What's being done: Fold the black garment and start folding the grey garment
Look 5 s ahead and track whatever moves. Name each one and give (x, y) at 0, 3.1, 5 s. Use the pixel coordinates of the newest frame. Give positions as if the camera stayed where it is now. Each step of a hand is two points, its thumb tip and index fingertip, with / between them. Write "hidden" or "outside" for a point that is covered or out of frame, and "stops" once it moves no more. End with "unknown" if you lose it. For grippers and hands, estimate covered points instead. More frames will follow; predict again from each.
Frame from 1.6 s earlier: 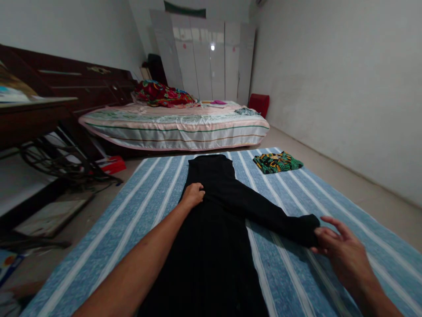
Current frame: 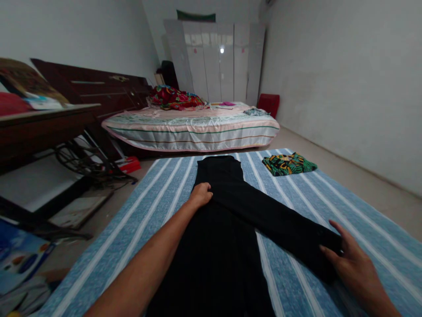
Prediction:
black button-up garment: (221, 225) (227, 236) (223, 223)
left hand: (210, 195)/(211, 191) (221, 176)/(222, 168) (235, 189)/(227, 181)
right hand: (322, 242)/(330, 222) outside (199, 309)/(190, 295)

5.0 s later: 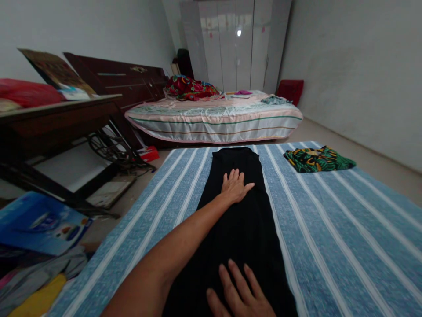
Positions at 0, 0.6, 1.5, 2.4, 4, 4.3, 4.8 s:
left hand: (253, 183)/(244, 174) (239, 246)/(239, 226) (238, 229)/(243, 227) (256, 214)/(257, 214) (76, 238)/(75, 241) (84, 243)/(83, 243) outside
right hand: (214, 307)/(205, 292) outside/(209, 313) outside outside/(208, 314) outside outside outside

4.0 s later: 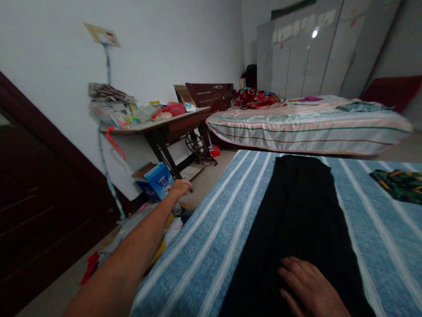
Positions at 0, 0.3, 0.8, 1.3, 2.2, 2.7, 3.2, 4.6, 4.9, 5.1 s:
left hand: (194, 185)/(193, 187) (199, 189)/(198, 189) (273, 277)/(285, 275) outside/(283, 306) outside outside outside outside outside outside
right hand: (285, 288)/(278, 274) (286, 288)/(276, 273) (287, 285)/(278, 269) outside outside outside outside outside outside outside

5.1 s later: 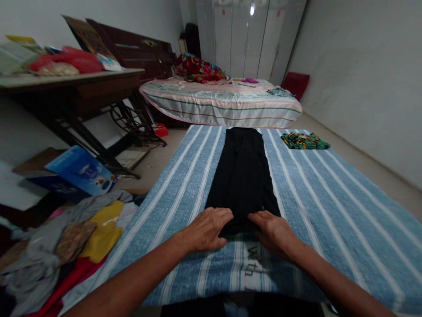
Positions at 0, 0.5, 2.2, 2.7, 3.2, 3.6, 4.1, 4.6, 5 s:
black button-up garment: (244, 178) (245, 177) (246, 153) (244, 158) (243, 161) stops
left hand: (224, 241)/(234, 222) (224, 223)/(233, 223) (230, 185)/(231, 194) unknown
right hand: (257, 230)/(247, 221) (257, 231)/(248, 224) (276, 190)/(258, 193) unknown

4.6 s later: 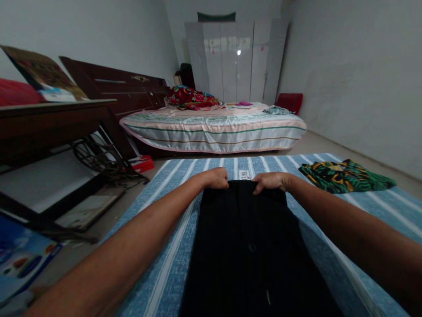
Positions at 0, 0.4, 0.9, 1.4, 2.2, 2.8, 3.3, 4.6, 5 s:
black button-up garment: (251, 242) (251, 243) (253, 247) (257, 262) (257, 262) (257, 262) (257, 262) hidden hidden
left hand: (224, 188)/(224, 190) (218, 181)/(221, 180) (222, 180)/(222, 178) (262, 230)/(250, 208) (265, 255)/(253, 222) (260, 252)/(248, 218) (242, 309)/(241, 261) unknown
right hand: (255, 196)/(251, 196) (258, 191)/(257, 188) (265, 179)/(268, 178) (278, 195)/(284, 200) (293, 237)/(289, 231) (296, 281)/(289, 245) outside unknown

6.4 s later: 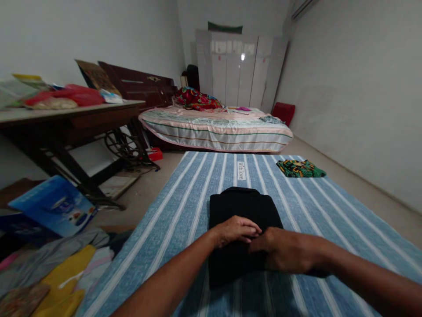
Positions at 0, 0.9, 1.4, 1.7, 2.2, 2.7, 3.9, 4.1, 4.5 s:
black button-up garment: (247, 231) (246, 212) (247, 213) (246, 212) (249, 209) stops
left hand: (255, 233)/(260, 233) (222, 205)/(223, 201) (222, 200)/(222, 200) (219, 200)/(217, 206) (250, 208)/(248, 199) (250, 209)/(247, 199) (271, 220)/(274, 222) (271, 219)/(274, 222) (248, 204)/(248, 209)
right hand: (272, 262)/(255, 270) (241, 196)/(241, 194) (258, 194)/(256, 191) (259, 194)/(259, 189) (274, 203)/(270, 200) (279, 207)/(272, 205) (273, 212)/(268, 204) stops

